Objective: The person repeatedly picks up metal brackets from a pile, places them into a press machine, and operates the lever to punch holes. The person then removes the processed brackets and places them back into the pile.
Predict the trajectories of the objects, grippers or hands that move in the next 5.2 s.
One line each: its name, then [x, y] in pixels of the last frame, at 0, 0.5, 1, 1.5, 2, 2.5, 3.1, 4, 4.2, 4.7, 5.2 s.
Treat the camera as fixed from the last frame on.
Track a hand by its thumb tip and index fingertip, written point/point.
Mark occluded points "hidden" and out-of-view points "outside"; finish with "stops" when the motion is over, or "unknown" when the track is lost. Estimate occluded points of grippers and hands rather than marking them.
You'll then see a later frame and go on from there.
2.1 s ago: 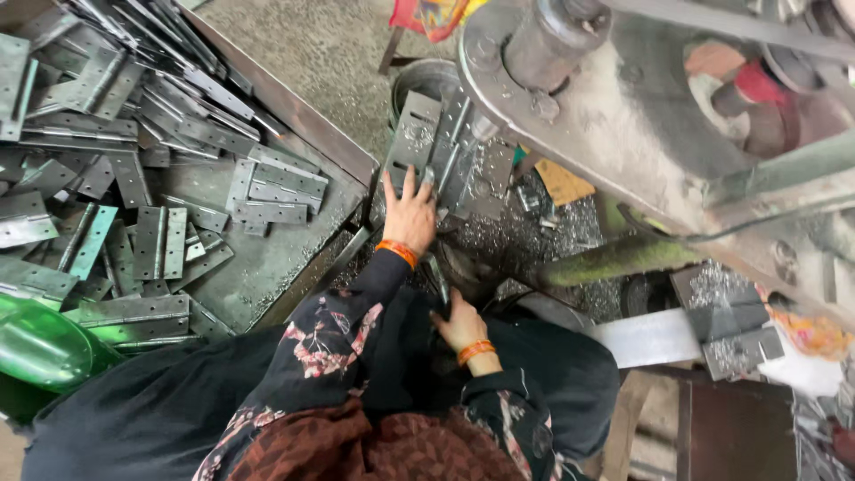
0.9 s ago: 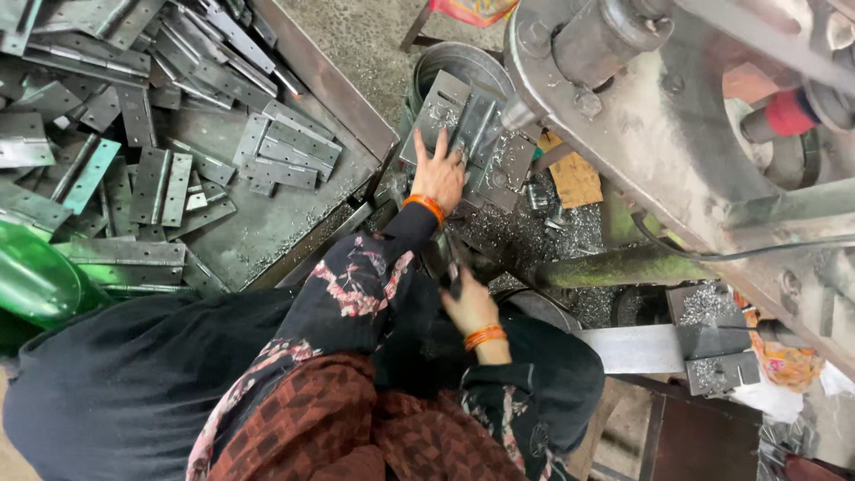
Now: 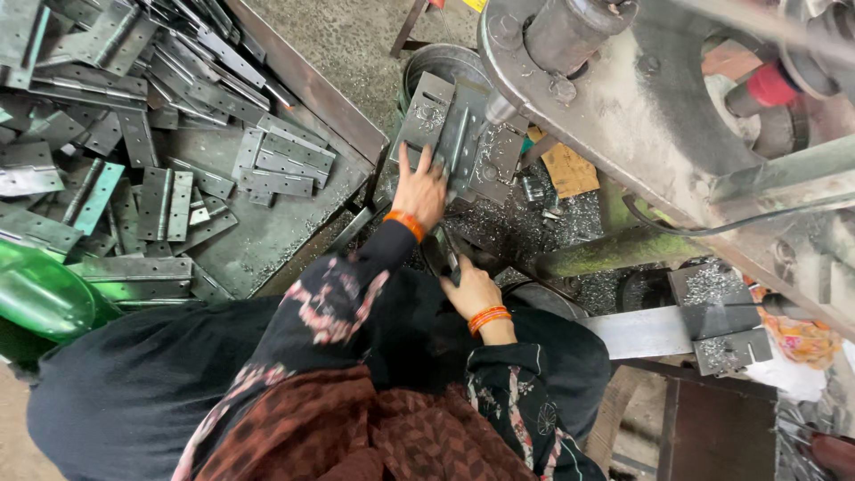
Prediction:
steel hinge bracket: [460, 144] [453, 173] [497, 184] [457, 164] [459, 155] [461, 150] [463, 143] [468, 130] [470, 125] [470, 117] [470, 124]
metal press lever: [445, 250] [444, 261] [454, 271] [454, 271] [437, 259] [440, 253] [439, 256] [438, 258] [444, 246] [438, 255] [436, 266]
left hand: [450, 192]/[442, 172] [432, 199]/[436, 186] [456, 174]/[455, 159] [442, 208]/[445, 180] [446, 194]/[445, 178] [445, 190]/[445, 175] [450, 171]/[449, 159] [454, 171]/[452, 153] [455, 169]/[453, 152] [458, 158]/[453, 145] [457, 168]/[452, 157]
right hand: [442, 278]/[462, 255] [440, 287]/[458, 266] [505, 205]/[517, 195] [459, 217]/[462, 188] [434, 294]/[454, 269] [435, 288]/[459, 260] [432, 293]/[456, 271] [430, 297]/[452, 274] [445, 282]/[462, 258] [436, 289]/[457, 268] [435, 304]/[458, 280]

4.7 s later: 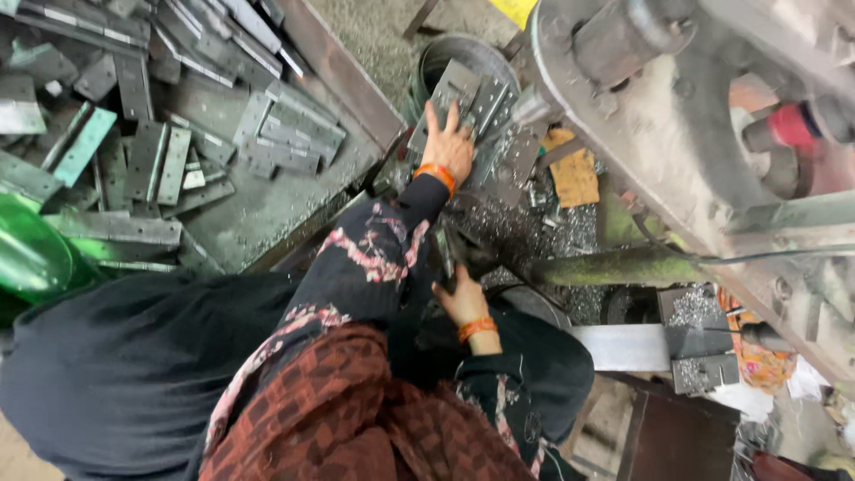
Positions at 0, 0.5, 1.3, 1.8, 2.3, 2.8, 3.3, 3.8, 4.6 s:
steel hinge bracket: [285, 156] [285, 156] [301, 154] [298, 155] [298, 170] [347, 124] [488, 167] [484, 157] [481, 142]
metal press lever: [444, 254] [441, 265] [437, 250] [440, 246] [447, 253] [455, 251] [471, 247] [461, 253] [441, 269]
left hand: [471, 155]/[467, 139] [469, 165]/[464, 152] [306, 170]/[307, 147] [313, 176]/[308, 152] [302, 185]/[300, 161] [340, 140]/[338, 107] [478, 158]/[480, 128] [449, 188]/[460, 167] [465, 173]/[460, 161]

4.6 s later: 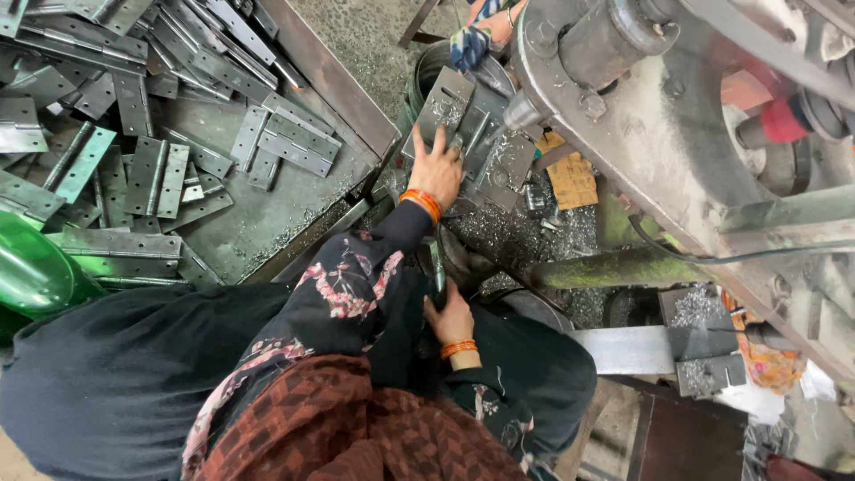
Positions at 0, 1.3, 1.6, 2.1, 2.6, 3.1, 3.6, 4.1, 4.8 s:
steel hinge bracket: [474, 140] [481, 125] [485, 117] [486, 115] [483, 114] [472, 143] [468, 160] stops
metal press lever: [437, 267] [437, 262] [448, 249] [445, 255] [449, 247] [450, 246] [449, 250] stops
left hand: [460, 173]/[455, 161] [465, 171]/[463, 155] [468, 160]/[465, 144] [466, 159]/[463, 141] [466, 161]/[460, 145] [451, 188]/[446, 174] [446, 196]/[445, 187] [438, 208]/[441, 196] [443, 205]/[446, 195]
right hand: [423, 298]/[448, 273] [427, 295]/[448, 272] [448, 280]/[466, 257] [438, 287]/[460, 264] [442, 280]/[463, 254] stops

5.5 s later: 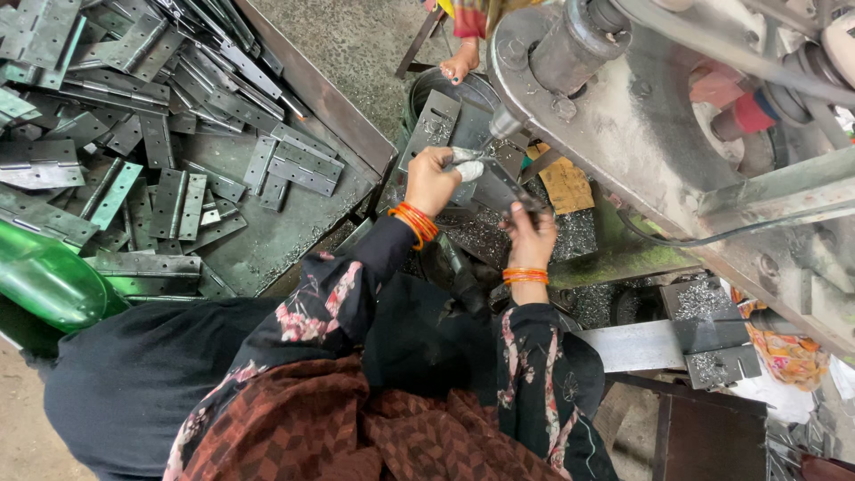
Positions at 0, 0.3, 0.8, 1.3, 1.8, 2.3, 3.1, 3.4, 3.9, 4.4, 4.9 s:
steel hinge bracket: [500, 188] [468, 186] [462, 169] [451, 165] [450, 152] [469, 162] [472, 152] [472, 148] [477, 147] [474, 144] [483, 138]
metal press lever: [458, 271] [458, 271] [458, 271] [458, 256] [453, 243] [460, 249] [457, 254] [449, 265] [451, 271] [454, 268] [459, 266]
left hand: [468, 166]/[461, 153] [430, 185]/[434, 157] [439, 202]/[437, 190] [432, 197]/[433, 181] [433, 184]/[435, 174] [453, 194]/[447, 178] [460, 183]/[457, 173] [460, 180]/[456, 170] [462, 182]/[458, 173] [463, 175]/[460, 172] [466, 183]/[464, 166]
right hand: [516, 204]/[523, 199] [478, 211]/[484, 181] [478, 235]/[482, 216] [451, 291]/[471, 259] [450, 276]/[471, 251] [455, 283]/[475, 264] [456, 287]/[473, 261] [443, 298]/[462, 271] [443, 303]/[465, 273] [450, 300]/[468, 269] [451, 293]/[468, 265]

